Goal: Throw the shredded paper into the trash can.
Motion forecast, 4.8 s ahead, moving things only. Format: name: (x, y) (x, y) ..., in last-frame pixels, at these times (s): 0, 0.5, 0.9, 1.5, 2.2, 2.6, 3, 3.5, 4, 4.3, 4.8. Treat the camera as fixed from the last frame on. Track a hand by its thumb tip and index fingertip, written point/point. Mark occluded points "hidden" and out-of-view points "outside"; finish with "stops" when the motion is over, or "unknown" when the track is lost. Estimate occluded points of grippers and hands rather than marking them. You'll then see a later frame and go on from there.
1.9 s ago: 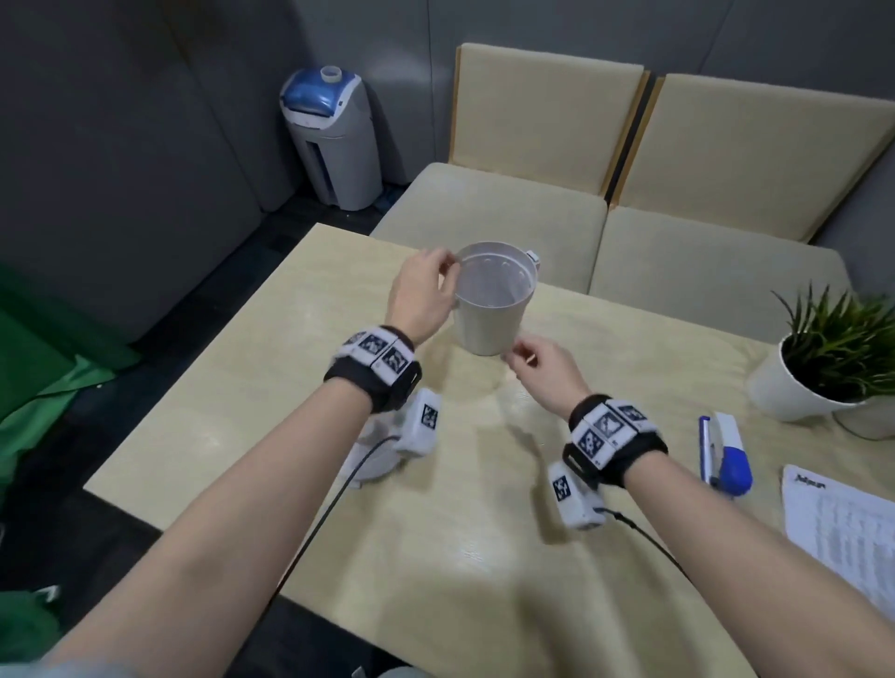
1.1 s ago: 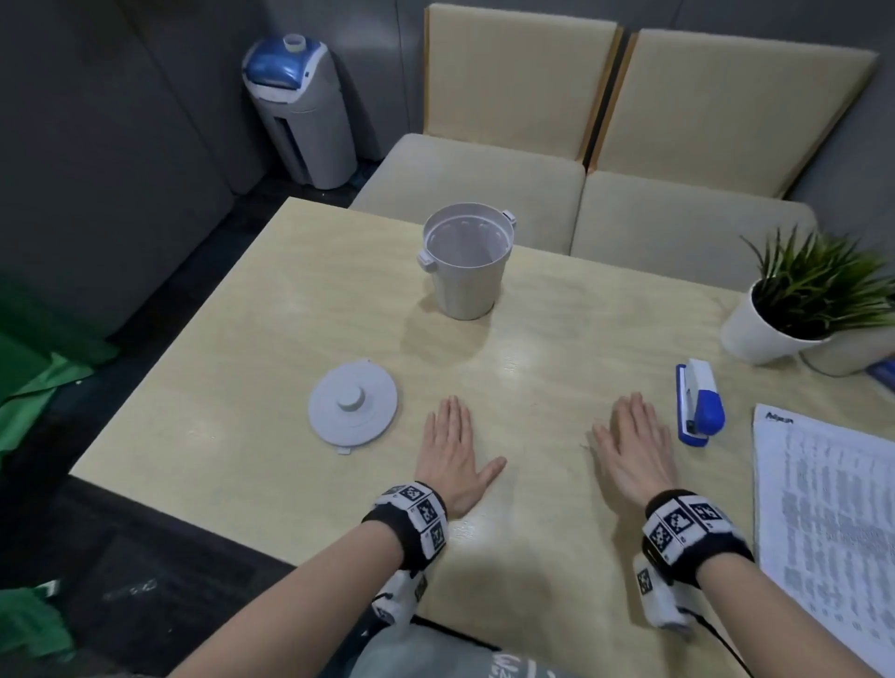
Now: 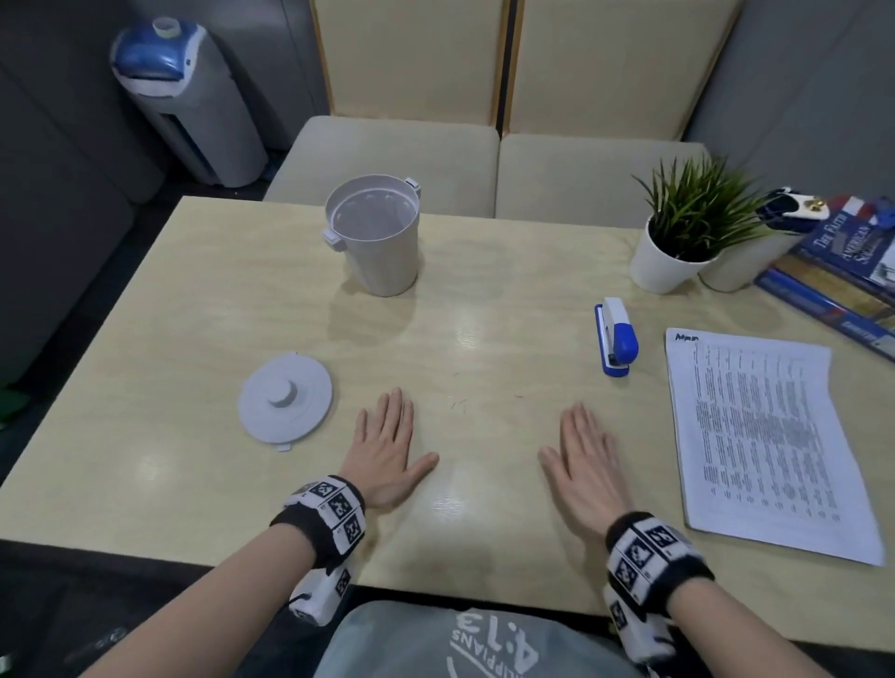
left hand: (439, 454)/(410, 400) (491, 404)/(471, 357) (400, 404)/(400, 360) (394, 410)/(398, 382) (440, 402)/(438, 387) (448, 394)/(446, 391) (448, 390)/(446, 385) (443, 386)/(442, 388) (463, 392)/(468, 396) (457, 385)/(463, 381) (458, 393)/(459, 398)
right hand: (546, 445)/(566, 407) (475, 443)/(494, 401) (486, 424)/(510, 385) (468, 399)/(455, 365) (492, 388)/(488, 381) (481, 384)/(480, 387) (489, 369)/(483, 375) (481, 381)/(474, 382) (483, 385)/(480, 389) (510, 367)/(516, 380) (520, 372)/(517, 378)

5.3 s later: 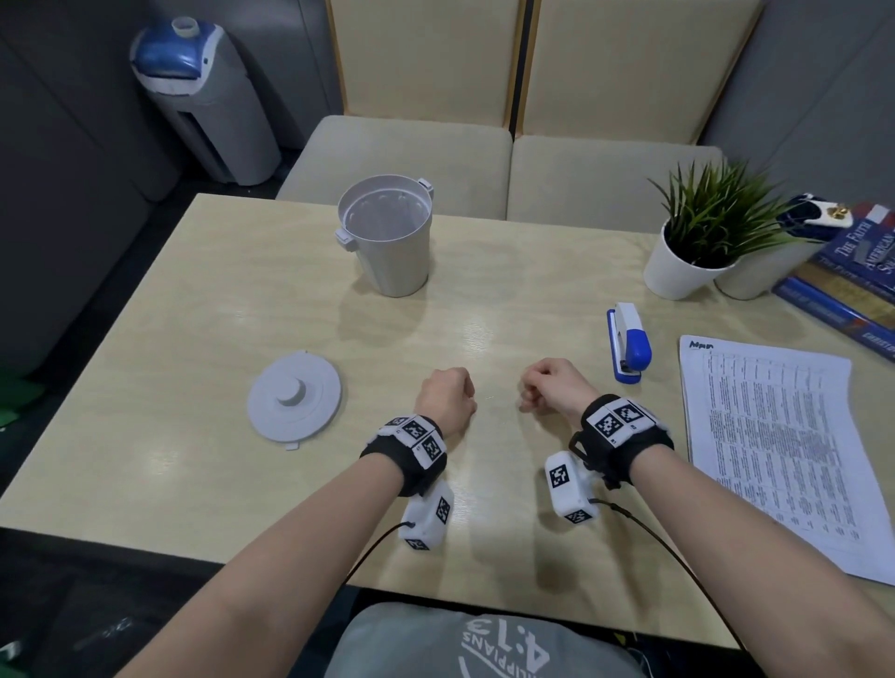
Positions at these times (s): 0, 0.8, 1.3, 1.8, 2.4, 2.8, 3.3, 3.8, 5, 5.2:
left hand: (469, 403)/(470, 398) (458, 373)/(458, 378) (372, 192)/(368, 192) (376, 200)/(380, 195) (392, 409)/(407, 405) (423, 441)/(425, 429) (424, 430)/(425, 427) (425, 421)/(420, 424) (492, 416)/(496, 411) (494, 416)/(496, 413)
right hand: (529, 380)/(527, 386) (513, 344)/(513, 349) (407, 181)/(405, 194) (402, 192)/(411, 197) (491, 400)/(493, 399) (495, 390)/(498, 393) (479, 373)/(470, 377) (478, 374)/(471, 370) (540, 391)/(534, 394) (536, 386)/(528, 382)

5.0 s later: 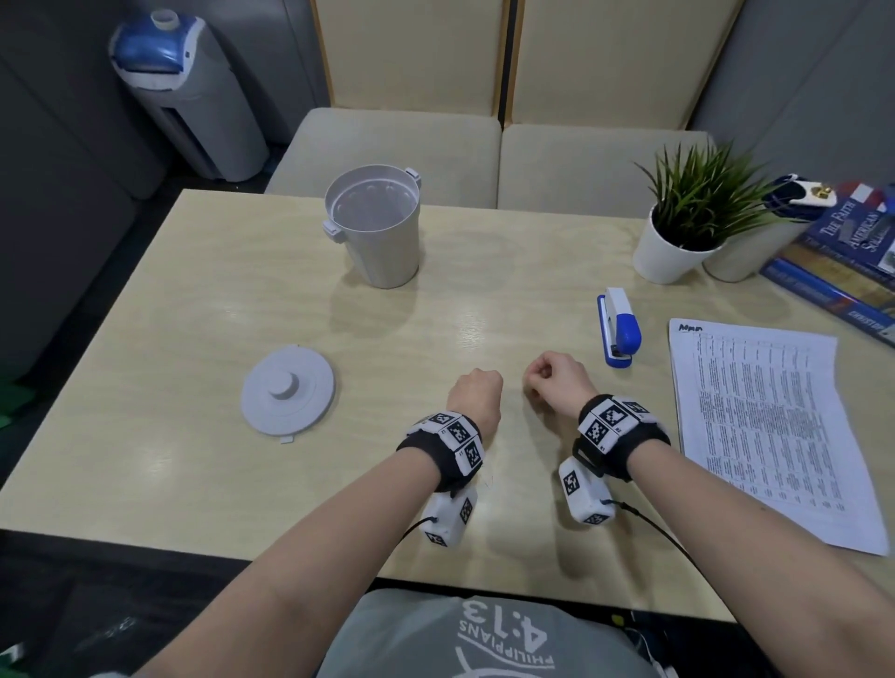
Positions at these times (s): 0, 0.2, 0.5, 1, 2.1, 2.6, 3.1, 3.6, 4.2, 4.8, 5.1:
left hand: (485, 404)/(489, 399) (487, 404)/(489, 401) (434, 393)/(436, 396) (408, 345)/(408, 348) (367, 189)/(367, 194) (388, 263)/(392, 253) (347, 349)/(353, 339) (366, 369)/(371, 363) (492, 361)/(485, 353) (476, 362)/(487, 361) (473, 362)/(475, 358)
right hand: (532, 378)/(526, 381) (528, 373)/(520, 370) (489, 371)/(476, 374) (485, 360)/(477, 360) (503, 371)/(499, 374) (493, 371)/(487, 369) (495, 362)/(489, 365) (495, 363)/(495, 374) (539, 375)/(549, 370) (536, 379)/(543, 376) (523, 372)/(532, 370)

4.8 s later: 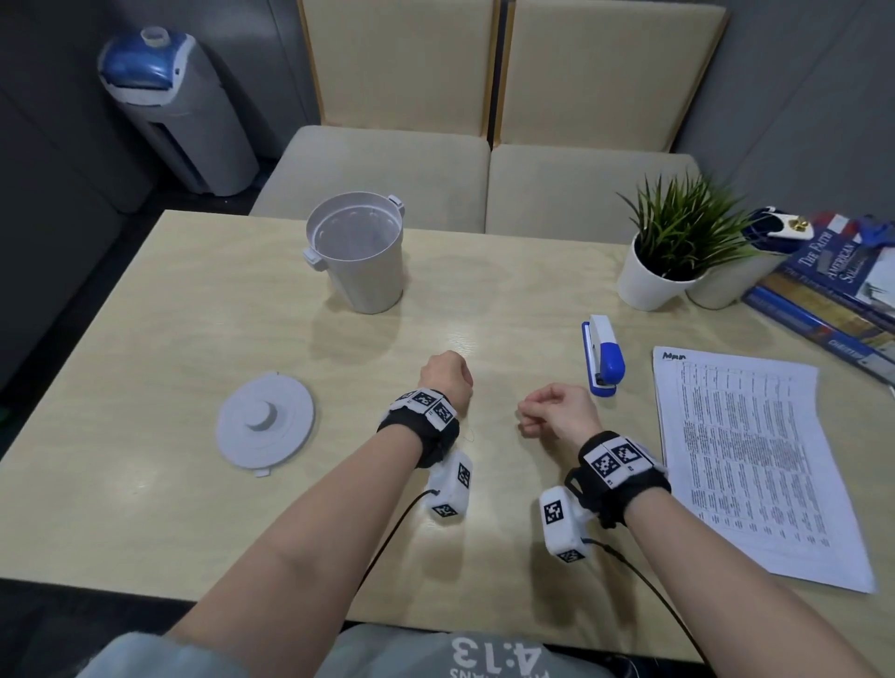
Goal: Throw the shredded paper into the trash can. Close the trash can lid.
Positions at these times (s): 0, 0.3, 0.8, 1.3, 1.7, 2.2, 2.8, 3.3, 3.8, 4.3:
round gray trash can lid with knob: (264, 421) (264, 421) (264, 421) (264, 421) (264, 421) (264, 421) (258, 419) (331, 184) (359, 206) (340, 203)
left hand: (460, 390)/(471, 389) (457, 390)/(459, 386) (454, 380)/(459, 374) (440, 373)/(441, 374) (340, 222)/(350, 219) (256, 267)/(264, 266) (258, 420)/(267, 402) (344, 192)/(340, 184) (361, 205)/(355, 203) (385, 230)/(347, 193)
right hand: (520, 410)/(527, 407) (507, 402)/(516, 400) (509, 391)/(517, 396) (513, 397)/(516, 397) (426, 270)/(435, 263) (347, 201)/(344, 206) (407, 264)/(413, 221) (494, 332)/(496, 294) (506, 330)/(507, 291) (508, 330)/(511, 293)

